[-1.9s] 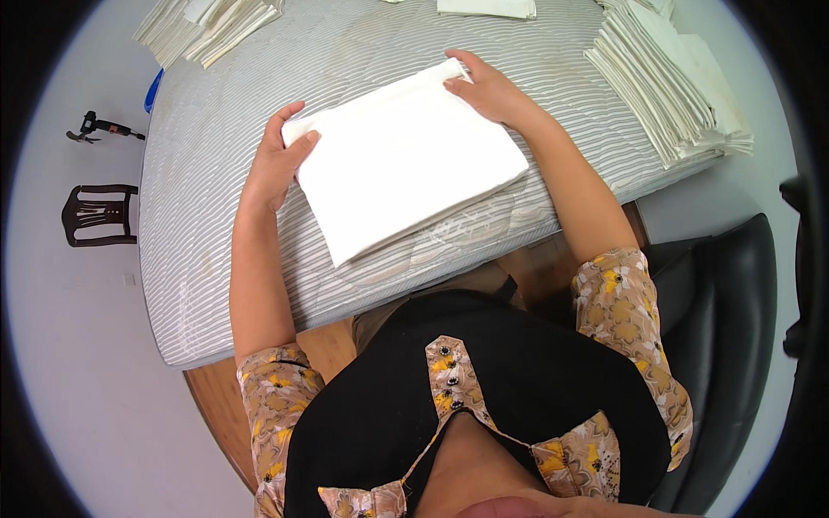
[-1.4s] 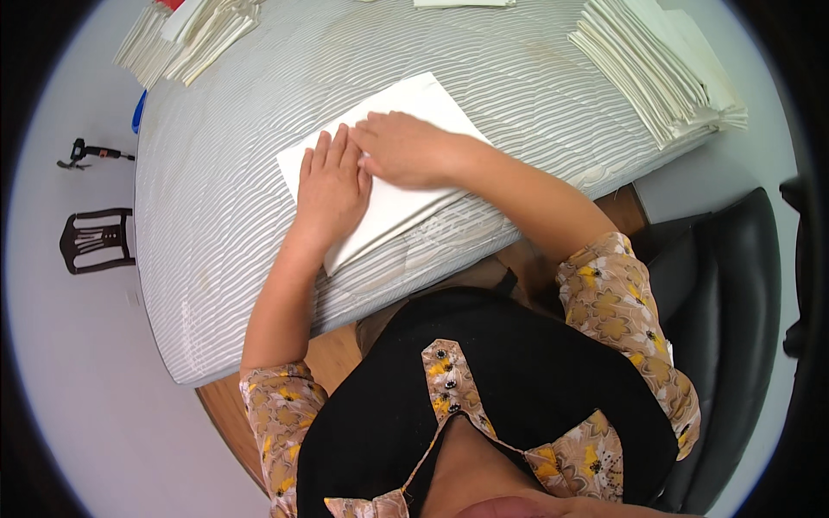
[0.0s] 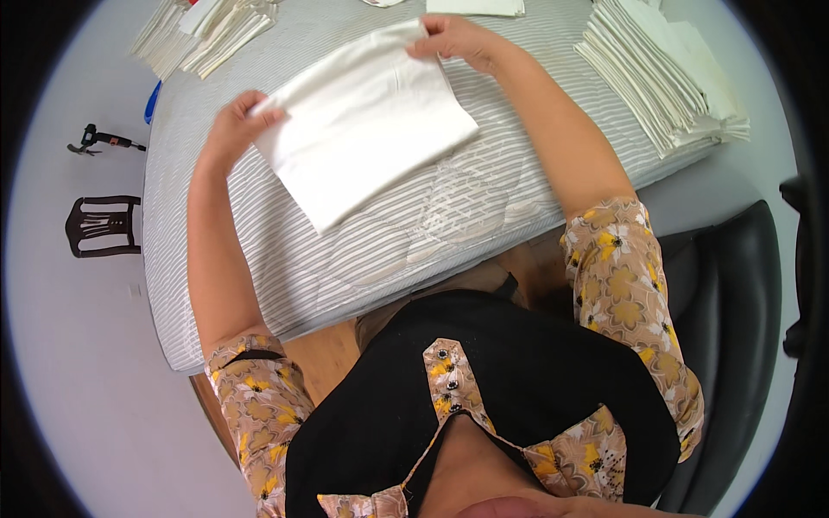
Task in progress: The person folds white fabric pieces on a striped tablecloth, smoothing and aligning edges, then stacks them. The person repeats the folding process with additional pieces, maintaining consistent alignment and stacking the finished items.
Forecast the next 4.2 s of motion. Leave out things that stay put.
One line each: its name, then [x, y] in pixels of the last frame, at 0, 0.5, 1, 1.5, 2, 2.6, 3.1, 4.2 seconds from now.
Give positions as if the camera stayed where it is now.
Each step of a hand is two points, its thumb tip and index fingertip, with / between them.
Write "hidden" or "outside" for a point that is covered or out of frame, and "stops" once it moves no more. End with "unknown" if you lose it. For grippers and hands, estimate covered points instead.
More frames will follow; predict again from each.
white folded cloth: [367, 126] [362, 114] [378, 142] [375, 131] [379, 131] [377, 132] [377, 138] [377, 145]
left hand: [287, 112]/[278, 106] [304, 180]/[303, 177] [330, 227]/[318, 216] [371, 175]/[371, 161] [416, 164]/[417, 152] [416, 171]/[405, 169] [353, 139]/[347, 128] [329, 133]/[309, 111]
right hand: [408, 54]/[407, 48] [456, 101]/[453, 105] [490, 136]/[483, 137] [432, 164]/[435, 167] [463, 141]/[480, 150] [471, 157]/[486, 151] [401, 152]/[411, 114] [396, 112]/[426, 69]

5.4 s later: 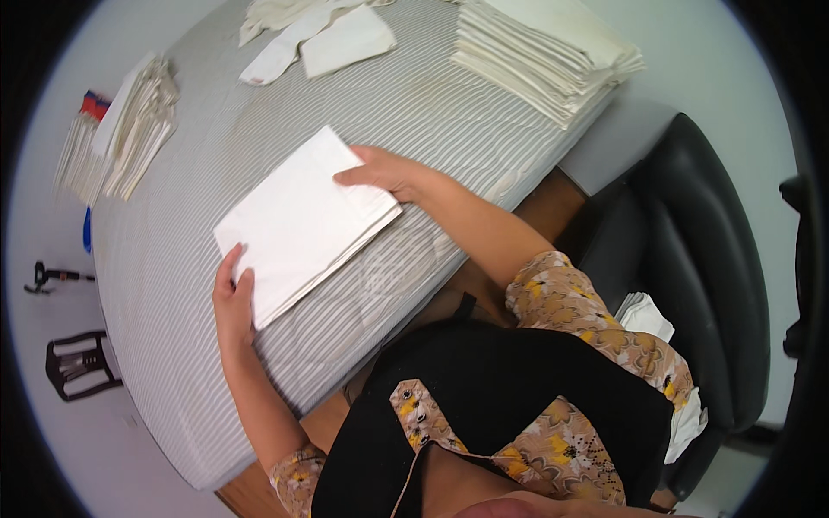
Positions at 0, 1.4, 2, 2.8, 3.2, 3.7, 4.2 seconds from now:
white folded cloth: [303, 223] [539, 83] [581, 9] [546, 19] [550, 19] [558, 17] [558, 17]
left hand: [249, 273]/[241, 250] [401, 25]/[409, 16] outside outside outside [371, 66]/[360, 57] [356, 64]/[352, 63]
right hand: [333, 180]/[327, 168] [523, 68]/[510, 47] outside [565, 30]/[553, 16] [572, 28]/[562, 20] [529, 34]/[523, 14] [426, 128]/[422, 122]

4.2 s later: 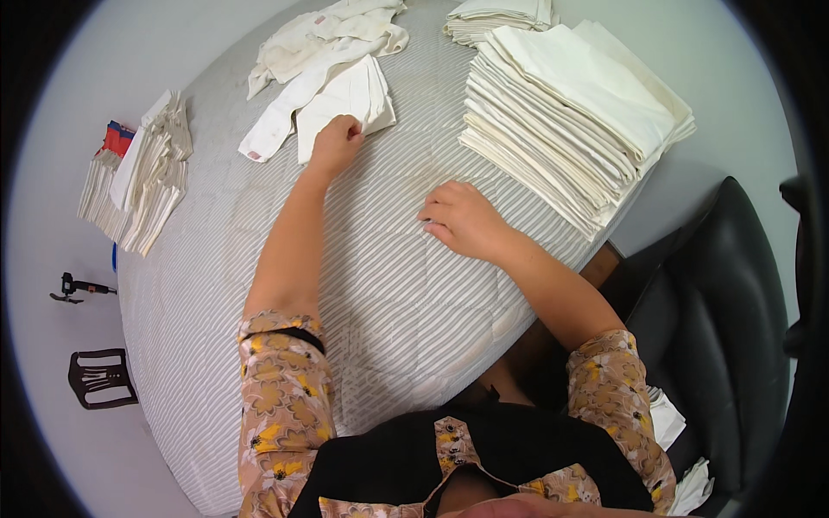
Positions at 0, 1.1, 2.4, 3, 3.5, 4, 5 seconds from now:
white fabric garment: [345, 106] [299, 275] [245, 325] [221, 309] [220, 320] [199, 311] [206, 357]
left hand: [360, 136]/[356, 133] [315, 296]/[312, 294] [216, 377]/[217, 371] [115, 353]/[117, 349] [87, 386]/[87, 379] [84, 393]/[84, 385] [80, 440]/[72, 427]
right hand: [429, 228]/[425, 220] [384, 259]/[375, 244] [245, 308]/[247, 283] [334, 115]/[335, 110] [418, 20]/[415, 15] outside unknown

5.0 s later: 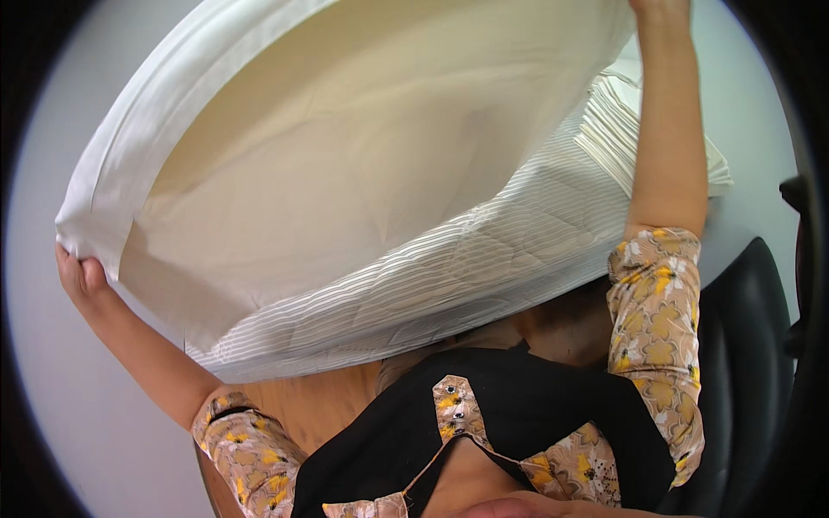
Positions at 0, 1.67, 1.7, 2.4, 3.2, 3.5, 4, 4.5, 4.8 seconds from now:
white fabric garment: [350, 155] [396, 192] [392, 195] [382, 218] [341, 208] [368, 173] [358, 179] outside [174, 49]
left hand: [71, 236]/[70, 220] [232, 148]/[242, 128] [229, 146]/[239, 127] [170, 174]/[162, 157] [186, 278]/[182, 259] [172, 293]/[163, 277] [151, 352]/[149, 344] unknown

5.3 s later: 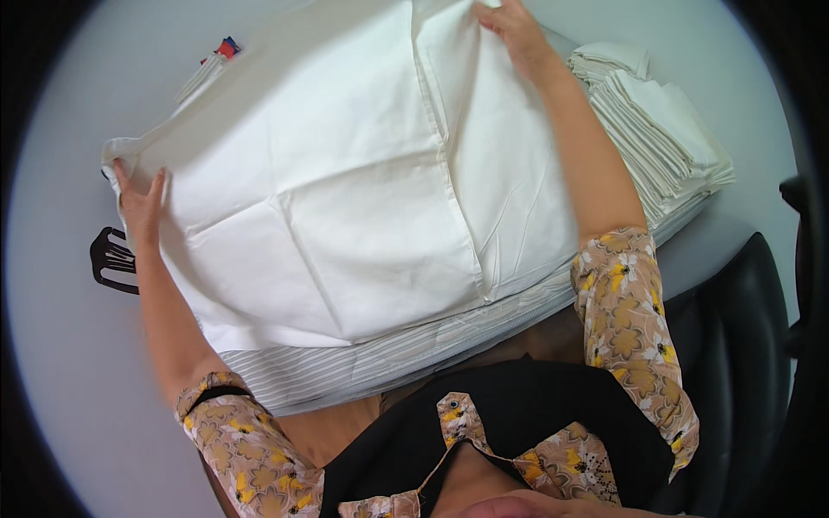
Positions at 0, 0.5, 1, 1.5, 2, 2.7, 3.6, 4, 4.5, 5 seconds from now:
white fabric garment: [356, 181] [364, 195] [363, 239] [340, 237] [298, 304] [391, 276] [377, 293] [390, 291] [387, 303] [393, 291]
left hand: [159, 168]/[117, 159] [216, 196]/[192, 176] [267, 351]/[265, 315] [226, 333]/[232, 330] [268, 441]/[272, 399] [482, 257]/[491, 240] [238, 285]/[232, 270] [319, 320]/[315, 304] [259, 360]/[268, 383] [267, 283]/[255, 272]
right hand: [472, 7]/outside [423, 96]/[436, 73] [469, 281]/[445, 266] [492, 232]/[487, 227] [391, 190]/[381, 185] [473, 171]/[472, 148] [425, 169]/[427, 152] [481, 217]/[475, 192] [528, 235]/[502, 221] [457, 184]/[461, 190]

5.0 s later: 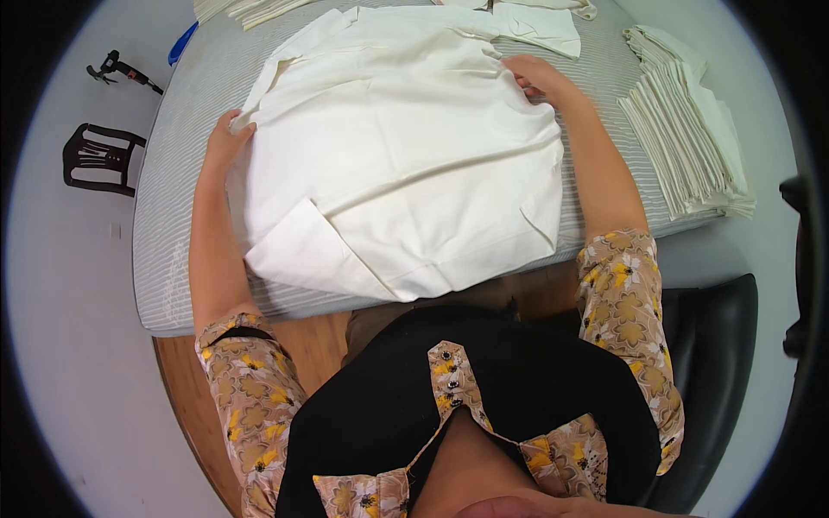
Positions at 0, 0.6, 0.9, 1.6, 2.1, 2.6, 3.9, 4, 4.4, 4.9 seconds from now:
white fabric garment: [399, 149] [394, 176] [391, 161] [383, 166] [379, 158] [379, 158] [390, 150] [387, 150] [380, 152] [384, 118]
left hand: [252, 124]/[237, 111] [234, 95]/[233, 86] [290, 136]/[293, 117] [280, 283]/[256, 287] [350, 188]/[346, 155] [280, 165]/[271, 145] [287, 70]/[276, 54] [290, 75]/[275, 61] [262, 38]/[248, 41] [210, 5]/[215, 7]
right hand: [502, 64]/[501, 69] [491, 50]/[499, 41] [475, 102]/[470, 88] [552, 198]/[566, 193] [416, 173]/[413, 131] [450, 138]/[453, 105] [457, 34]/[474, 32] [471, 28]/[491, 31] [470, 22]/[475, 19] outside

